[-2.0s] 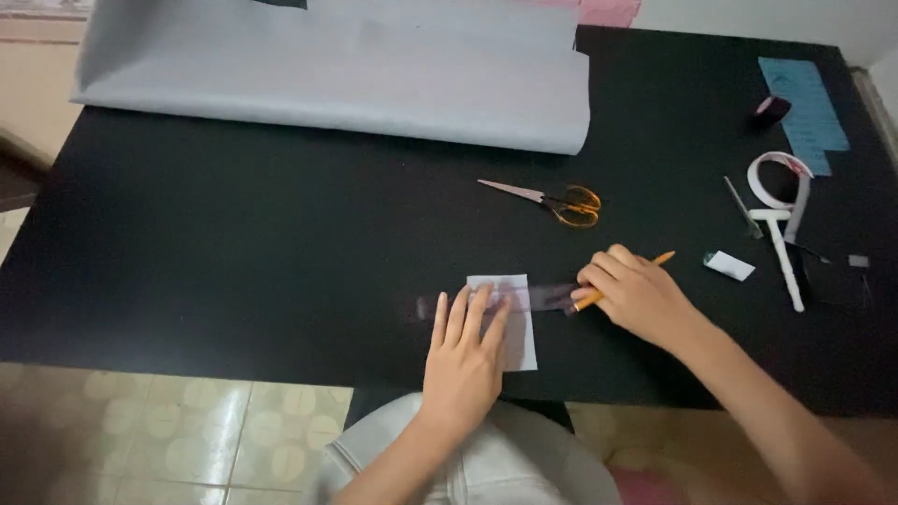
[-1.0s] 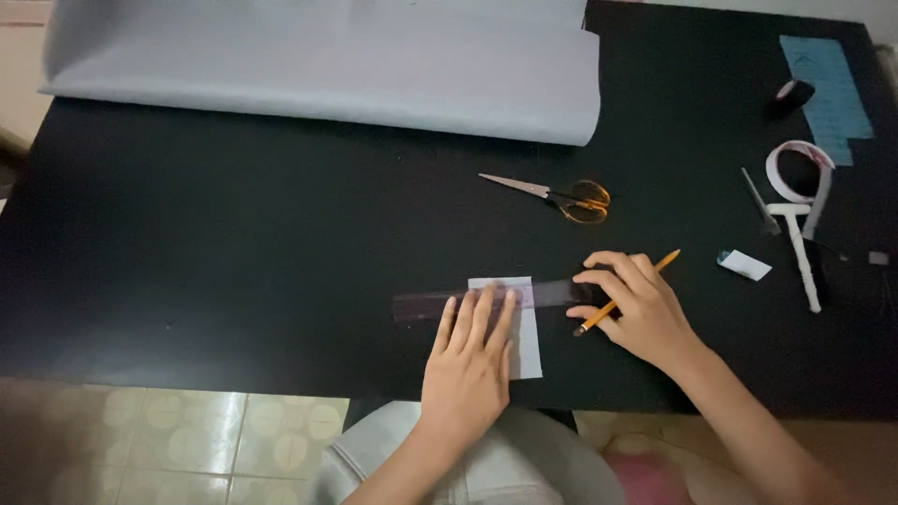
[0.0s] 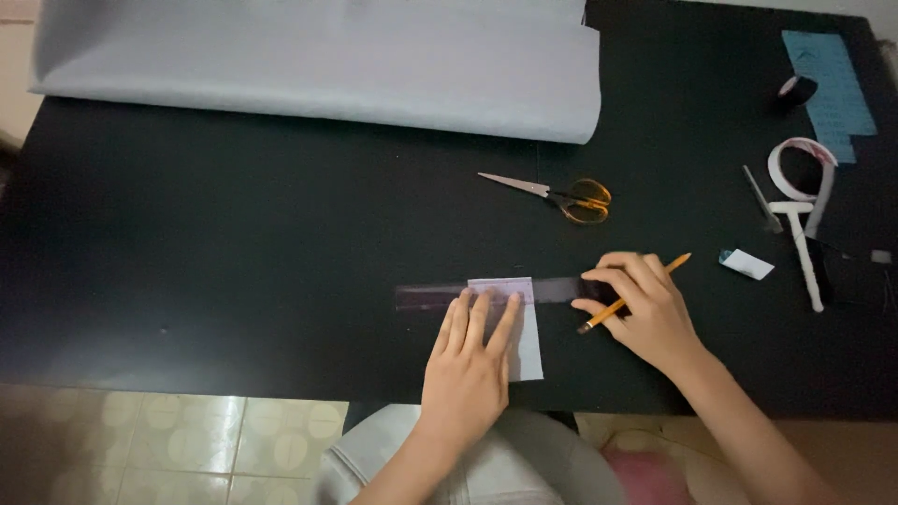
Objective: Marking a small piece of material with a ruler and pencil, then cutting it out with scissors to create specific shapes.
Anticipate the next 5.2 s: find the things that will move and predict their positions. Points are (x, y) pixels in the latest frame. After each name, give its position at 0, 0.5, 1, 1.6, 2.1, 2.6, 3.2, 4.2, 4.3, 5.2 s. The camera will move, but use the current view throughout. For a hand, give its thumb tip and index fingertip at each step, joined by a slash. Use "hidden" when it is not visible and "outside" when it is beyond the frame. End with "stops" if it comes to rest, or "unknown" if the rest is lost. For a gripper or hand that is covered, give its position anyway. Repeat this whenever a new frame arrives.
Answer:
translucent purple ruler: (528, 292) (528, 297) (527, 295) (528, 295) (528, 294) (527, 294) (525, 293) (694, 263) (671, 279) (541, 287)
orange pencil: (634, 295) (558, 252) (550, 255) (547, 255) (590, 253) (610, 252) (643, 316) (804, 474) (796, 472) (664, 306)
small gray rectangle of material: (505, 330) (503, 335) (503, 332) (505, 333) (503, 332) (502, 333) (505, 331) (476, 355) (483, 357) (512, 322)
left hand: (507, 352)/(516, 296) (505, 355)/(514, 300) (504, 356)/(515, 301) (504, 360)/(517, 299) (505, 357)/(515, 300) (504, 356)/(515, 300) (511, 349)/(512, 299) (561, 378)/(512, 331) (561, 364)/(509, 309) (498, 349)/(518, 294)
right hand: (580, 307)/(587, 276) (544, 236)/(504, 240) (491, 244)/(507, 274) (486, 252)/(506, 278) (525, 253)/(550, 278) (546, 258)/(567, 275) (609, 300)/(582, 263) (779, 420)/(773, 374) (766, 416)/(762, 378) (638, 287)/(606, 272)

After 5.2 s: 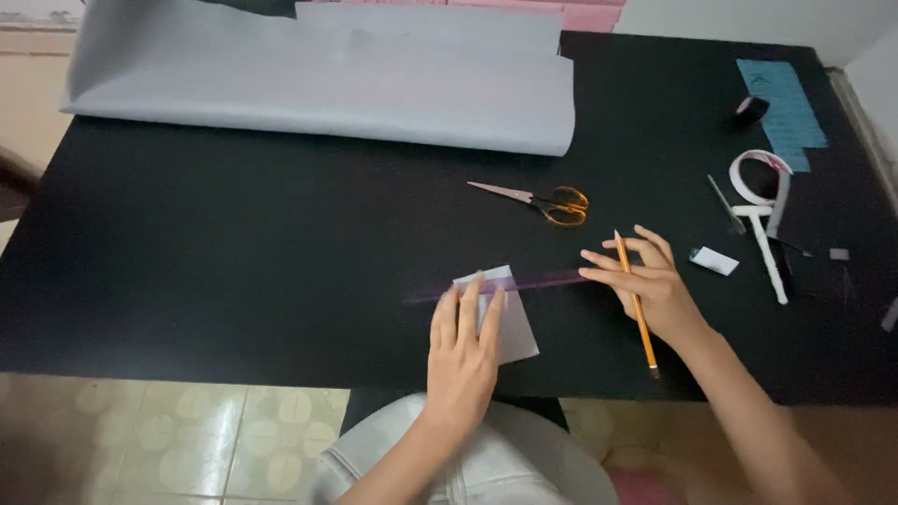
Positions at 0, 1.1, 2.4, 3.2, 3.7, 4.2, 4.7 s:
orange pencil: (636, 300) (624, 291) (515, 254) (555, 230) (565, 230) (472, 250) (464, 247)
left hand: (484, 344)/(500, 289) (504, 333)/(487, 288) (497, 337)/(481, 296) stops
right hand: (613, 284)/(582, 270) (592, 278)/(581, 251) (458, 254)/(478, 281) (501, 251)/(518, 260) (509, 243)/(521, 259) (457, 265)/(477, 274) (433, 265)/(454, 274)

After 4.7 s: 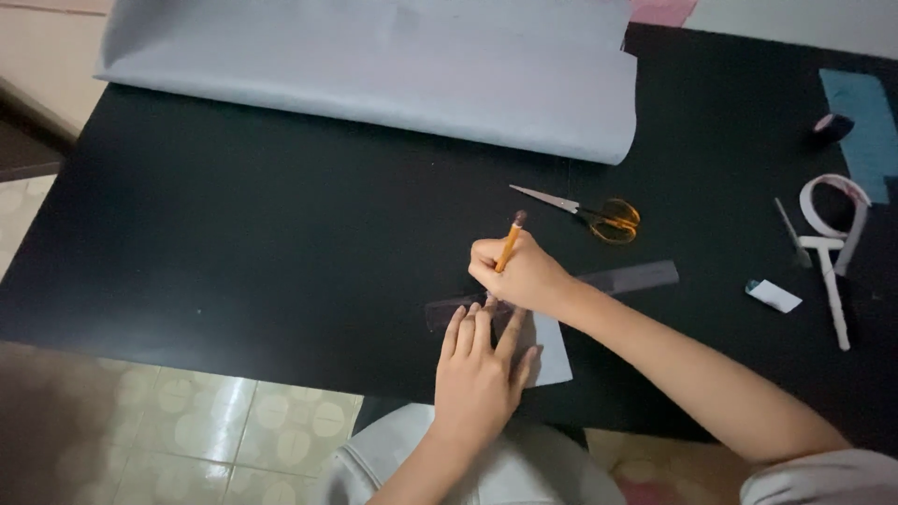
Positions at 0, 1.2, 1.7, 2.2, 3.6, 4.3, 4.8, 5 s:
translucent purple ruler: (553, 295) (575, 339) (705, 304) (690, 217) (697, 208) stops
orange pencil: (507, 252) (659, 424) outside (685, 286) (725, 254) stops
orange-handled scissors: (584, 210) (584, 210) (584, 210) (584, 210) (616, 195) (621, 167) (554, 206) (546, 213)
small gray rectangle of material: (529, 334) (533, 333) (534, 328) (531, 332) (482, 192) (532, 193) (453, 126) (458, 129)
left hand: (533, 349)/(522, 303) (531, 349)/(516, 302) (498, 305)/(479, 279) (519, 323)/(512, 285) (478, 168)/(469, 184) (541, 201)/(525, 206) (453, 138)/(444, 176) (458, 142)/(448, 178)
right hand: (470, 267)/(492, 280) (604, 410)/(593, 342) (782, 428)/(785, 409) (695, 270)/(704, 239) (638, 216)/(626, 205) (575, 191)/(585, 201) (545, 230)/(534, 239) (529, 243)/(534, 257)

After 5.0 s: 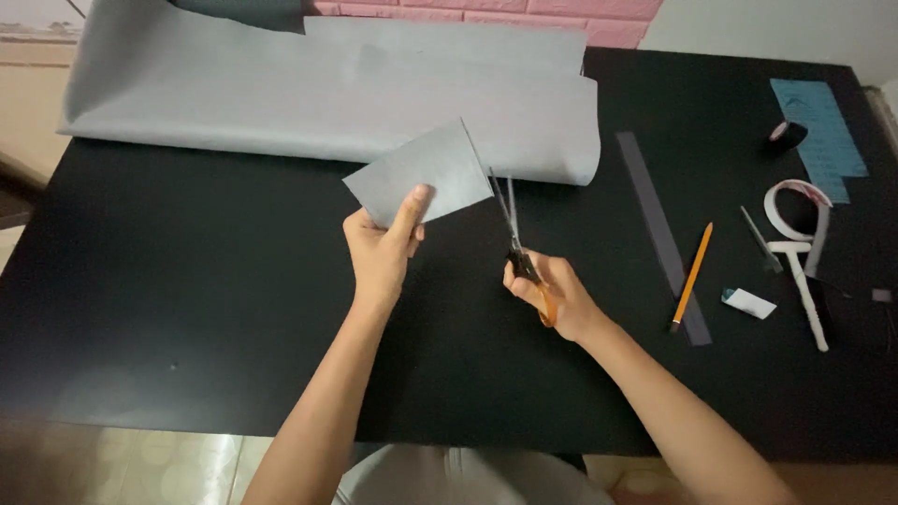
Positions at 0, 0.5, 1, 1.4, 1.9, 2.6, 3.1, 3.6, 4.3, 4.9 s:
left hand: (422, 189)/(415, 224) (434, 196)/(427, 226) (437, 197)/(429, 226) (438, 196)/(429, 227) (437, 197)/(428, 230) (437, 198)/(431, 228) (438, 198)/(429, 230) (437, 197)/(429, 234) (435, 198)/(431, 225) (438, 198)/(430, 235)

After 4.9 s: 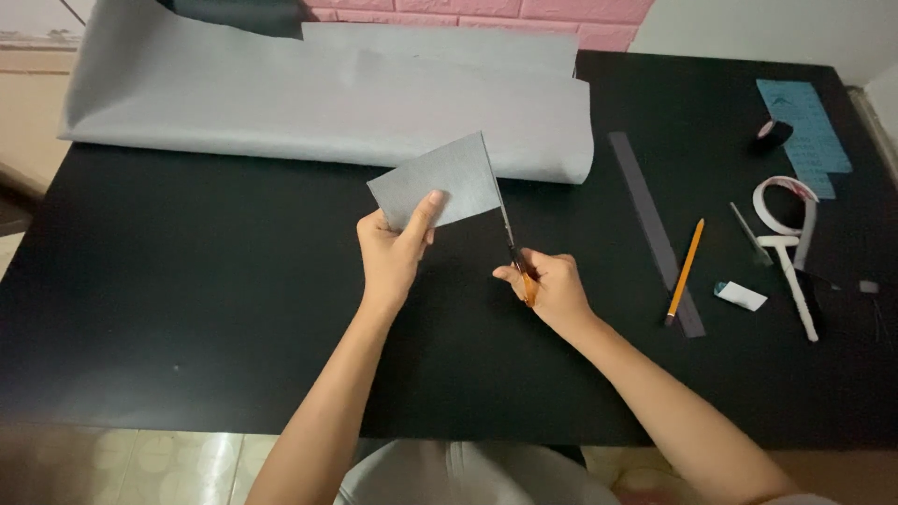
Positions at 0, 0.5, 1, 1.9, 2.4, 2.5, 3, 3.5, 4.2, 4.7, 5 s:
small gray rectangle of material: (435, 182) (435, 182) (433, 182) (414, 174) (433, 183) (434, 182) (440, 189) (466, 206) stops
left hand: (437, 197)/(430, 234) (436, 198)/(430, 231) (435, 196)/(428, 229) (419, 183)/(413, 213) (438, 195)/(431, 216) (438, 194)/(429, 216) (445, 198)/(432, 223) (471, 211)/(453, 245) stops
right hand: (496, 267)/(515, 284) (494, 266)/(517, 289) (493, 269)/(514, 293) (490, 282)/(512, 304) (492, 275)/(511, 298) (492, 275)/(511, 298) (494, 268)/(514, 291) (505, 256)/(517, 283) (503, 252)/(519, 280) stops

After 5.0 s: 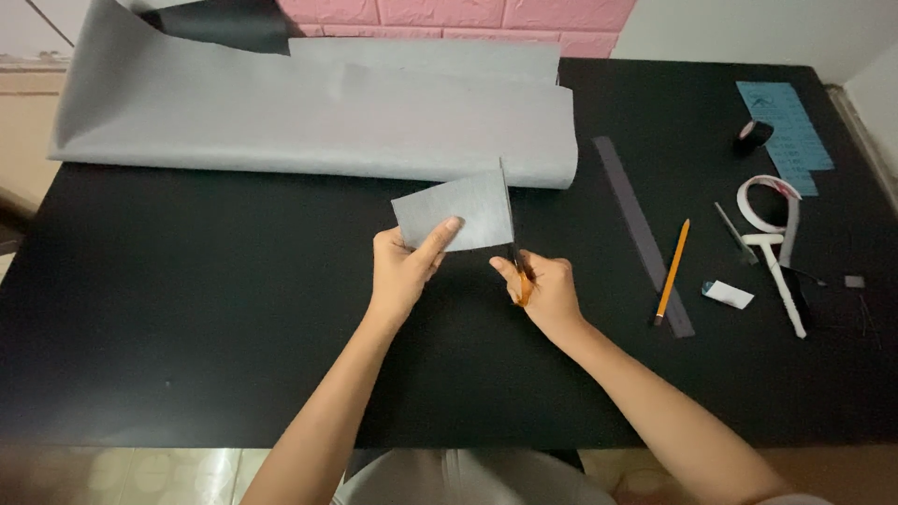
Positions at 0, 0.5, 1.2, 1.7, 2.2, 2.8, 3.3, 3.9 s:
orange-handled scissors: (514, 241) (564, 216) (569, 195) (548, 212) (531, 205) (481, 270) stops
small gray rectangle of material: (453, 212) (453, 212) (483, 254) (433, 221) (417, 224) (423, 224) (439, 234) (468, 242)
small gray rectangle of material: hidden hidden hidden hidden hidden hidden (578, 207) (502, 275)
left hand: (459, 221)/(440, 254) (453, 221)/(445, 256) (497, 268)/(492, 265) (425, 202)/(436, 179) (409, 197)/(423, 188) (419, 200)/(416, 193) (436, 211)/(444, 207) (494, 230)/(480, 225)
right hand: (496, 257)/(515, 288) (523, 232)/(524, 248) (536, 216)/(545, 244) (524, 229)/(531, 244) (548, 233)/(551, 217) (544, 239)/(579, 194) (569, 209)/(566, 203) (500, 250)/(514, 288)

